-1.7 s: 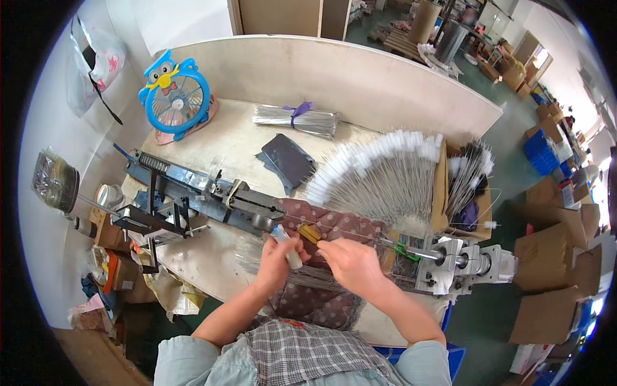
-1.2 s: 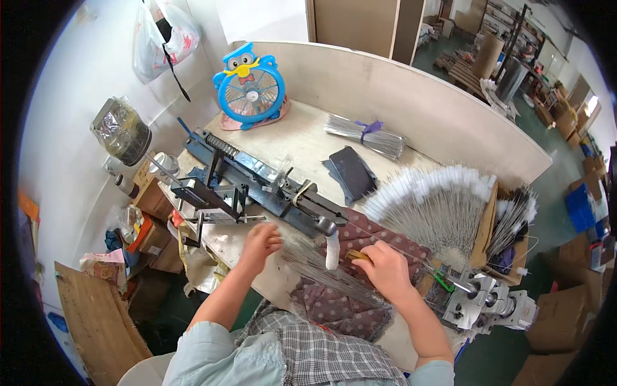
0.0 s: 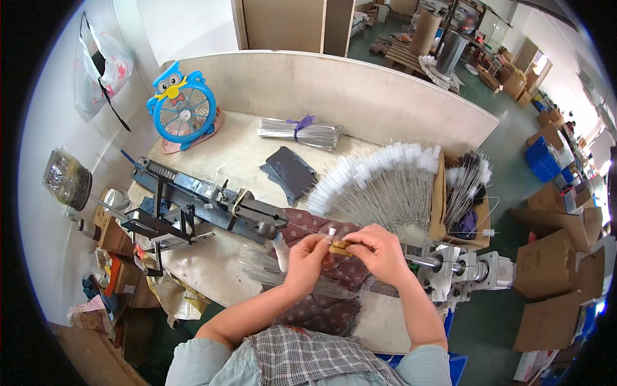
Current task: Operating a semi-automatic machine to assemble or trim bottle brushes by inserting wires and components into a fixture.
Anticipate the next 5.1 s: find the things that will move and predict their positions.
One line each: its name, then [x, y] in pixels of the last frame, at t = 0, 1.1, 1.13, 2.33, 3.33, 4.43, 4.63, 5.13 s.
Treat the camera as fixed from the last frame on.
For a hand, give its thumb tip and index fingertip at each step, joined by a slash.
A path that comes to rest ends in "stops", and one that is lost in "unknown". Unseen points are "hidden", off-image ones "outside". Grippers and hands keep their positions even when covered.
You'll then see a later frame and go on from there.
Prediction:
yellow brass bristle clip: [339, 248] [315, 227] [315, 225] [312, 228] [308, 227] [306, 237] stops
wire stem of a bottle brush: hidden hidden hidden hidden hidden [325, 235] [347, 241] [347, 241]
tuft of white bristles: [332, 233] [296, 228] [296, 226] [293, 228] [290, 227] [309, 229] stops
black metal bristle feeder lever: [157, 261] [157, 261] [157, 261] [157, 261] [157, 261] [157, 261] [157, 261] [142, 252]
left hand: [324, 240]/[331, 241] [293, 229]/[304, 229] [295, 230]/[304, 229] [304, 232]/[309, 228] [298, 232]/[304, 228] [286, 231]/[305, 229] [279, 255]/[282, 243] [137, 254]/[145, 257]
right hand: [348, 249]/[348, 239] [310, 235]/[311, 219] [310, 236]/[311, 221] [318, 237]/[316, 225] [312, 237]/[309, 224] [339, 248]/[340, 241] [349, 278]/[350, 272] [373, 290]/[367, 284]

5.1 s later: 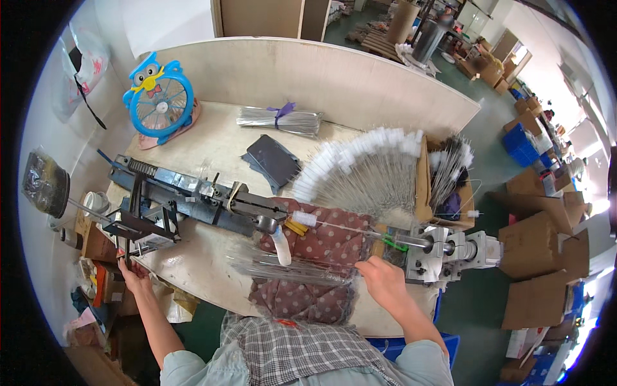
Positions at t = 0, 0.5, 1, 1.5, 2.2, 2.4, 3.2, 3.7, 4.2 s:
white-wrapped clamp lever handle: [281, 247] [281, 247] [237, 234] [233, 228] [233, 228] [233, 228] [280, 246] [275, 242] [275, 242]
yellow brass bristle clip: [295, 227] [295, 227] [295, 227] [295, 227] [295, 227] [295, 227] [295, 227] [299, 240] [314, 243]
wire stem of a bottle brush: hidden [325, 267] [340, 267] [396, 154] [324, 226] [326, 225] stops
black metal bristle feeder lever: [126, 255] [144, 262] stops
left hand: [121, 257]/[130, 260] [250, 248]/[256, 240] [232, 229]/[262, 245] [381, 240]/[383, 232] [290, 260]/[292, 250] [250, 245]/[257, 247] [289, 242]/[289, 242] [199, 235]/[207, 238] [202, 242]/[207, 245]
right hand: [366, 275]/[360, 269] [372, 274]/[367, 267] [391, 276]/[391, 268] [404, 216]/[404, 211] [308, 227]/[311, 222] [281, 217]/[284, 213] [313, 247]/[313, 239] [303, 244]/[305, 239] [326, 241]/[325, 232]

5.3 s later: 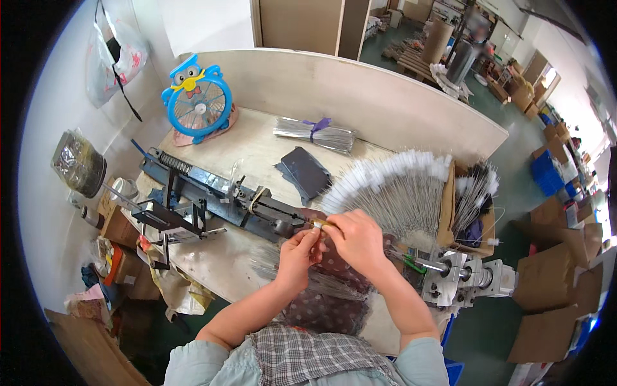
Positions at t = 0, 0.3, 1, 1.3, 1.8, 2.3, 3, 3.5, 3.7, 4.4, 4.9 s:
yellow brass bristle clip: [324, 224] [325, 231] [322, 226] [323, 228] [323, 230] [323, 228] [322, 229] [319, 238] stops
left hand: [314, 230]/[321, 235] [306, 226]/[327, 235] [309, 231]/[317, 228] [318, 231]/[318, 232] [311, 231]/[316, 229] [318, 233]/[319, 229] [315, 233]/[318, 231] [300, 228]/[315, 229] [290, 229]/[316, 229] [172, 253]/[181, 252] [187, 258]/[193, 256]
right hand: [331, 225]/[335, 222] [330, 232]/[333, 227] [324, 236]/[323, 224] [334, 239]/[333, 229] [327, 238]/[329, 220] [334, 238]/[333, 227] [328, 236]/[329, 222] [342, 243]/[344, 231] [344, 247]/[345, 239] [349, 287]/[348, 281] [349, 287]/[343, 281]

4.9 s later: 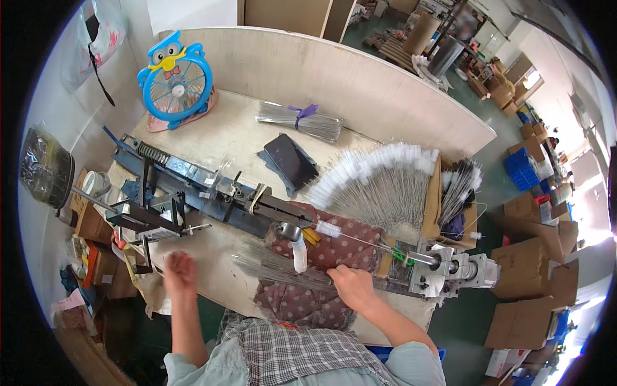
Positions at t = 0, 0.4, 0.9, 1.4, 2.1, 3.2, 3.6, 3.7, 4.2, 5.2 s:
white-wrapped clamp lever handle: [300, 254] [306, 254] [264, 245] [264, 245] [264, 245] [264, 245] [264, 245] [243, 234] [297, 250] [289, 248]
yellow brass bristle clip: [310, 234] [310, 234] [310, 234] [310, 234] [310, 234] [310, 234] [310, 234] [310, 234] [310, 234] [312, 249]
wire stem of a bottle brush: hidden hidden hidden hidden [391, 227] [366, 230] [346, 235] stops
left hand: [168, 255]/[174, 253] [318, 254]/[318, 251] [344, 274]/[349, 276] [371, 237]/[370, 235] [300, 265]/[309, 257] [327, 276]/[332, 269] [284, 245]/[299, 253] [249, 231]/[268, 244] [300, 247]/[282, 257] [192, 231]/[198, 235]
right hand: [337, 280]/[331, 274] [335, 280]/[329, 270] [364, 286]/[361, 280] [375, 295]/[372, 287] [413, 242]/[414, 235] [397, 249]/[396, 245] [322, 233]/[323, 229] [305, 226]/[307, 222] [308, 221]/[310, 218] [314, 254]/[320, 247]

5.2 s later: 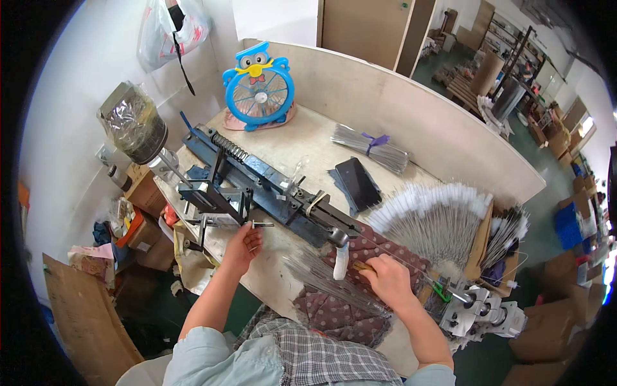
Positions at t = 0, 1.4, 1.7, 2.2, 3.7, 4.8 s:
yellow brass bristle clip: [362, 267] [386, 241] [378, 245] stops
tuft of white bristles: [253, 225] [385, 241] [375, 240] [378, 240] stops
left hand: [251, 225]/[256, 230] [364, 245]/[367, 248] [363, 245]/[369, 252] [348, 235]/[364, 244] [352, 241]/[364, 240] [365, 245]/[369, 241]
right hand: [363, 272]/[370, 267] [393, 253]/[397, 246] [381, 246]/[384, 241] [366, 247]/[374, 234] [372, 252]/[375, 239] [377, 254]/[383, 244]

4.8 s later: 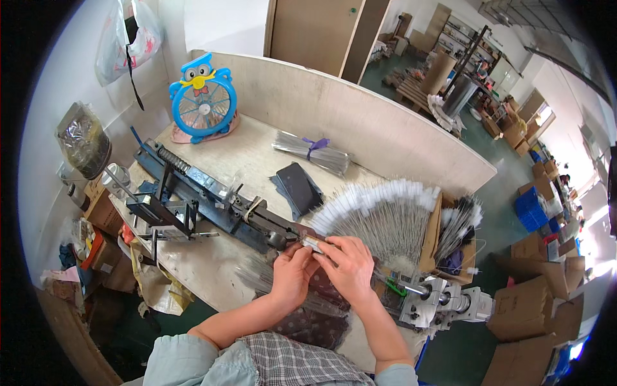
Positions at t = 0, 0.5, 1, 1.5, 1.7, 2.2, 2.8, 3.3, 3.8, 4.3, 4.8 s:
white-wrapped clamp lever handle: hidden hidden hidden [296, 269] [296, 269] [296, 269] [296, 269] [296, 269] [296, 269] [253, 245] [293, 268]
wire stem of a bottle brush: hidden [339, 258] [343, 257] [354, 262] [354, 262] [354, 262] [354, 262] [348, 272] hidden hidden hidden
wire stem of a bottle brush: hidden hidden hidden hidden hidden [320, 288] [316, 294] [380, 240] [365, 266] [338, 259] [339, 255]
tuft of white bristles: [312, 243] [326, 248] [326, 248] [326, 248] [326, 248] [326, 248] [326, 248] [320, 269] hidden hidden hidden
black metal bristle feeder lever: [154, 249] [154, 249] [154, 249] [149, 241] [136, 234] [155, 249] stops
left hand: [308, 248]/[311, 243] [288, 240]/[308, 241] [287, 247]/[304, 249] [148, 243]/[156, 244] [127, 238]/[131, 240] [253, 262]/[258, 258] [269, 263]/[287, 282] [375, 282]/[375, 277] [344, 268]/[352, 260] [250, 245]/[264, 258] [296, 265]/[290, 267]
right hand: [320, 256]/[324, 245] [326, 260]/[333, 247] [339, 272]/[342, 262] [337, 305]/[335, 300] [343, 306]/[339, 302] [354, 304]/[353, 298] [357, 313]/[356, 304] [409, 270]/[410, 265] [372, 274]/[374, 269] [298, 242]/[302, 240] [316, 247]/[317, 240]

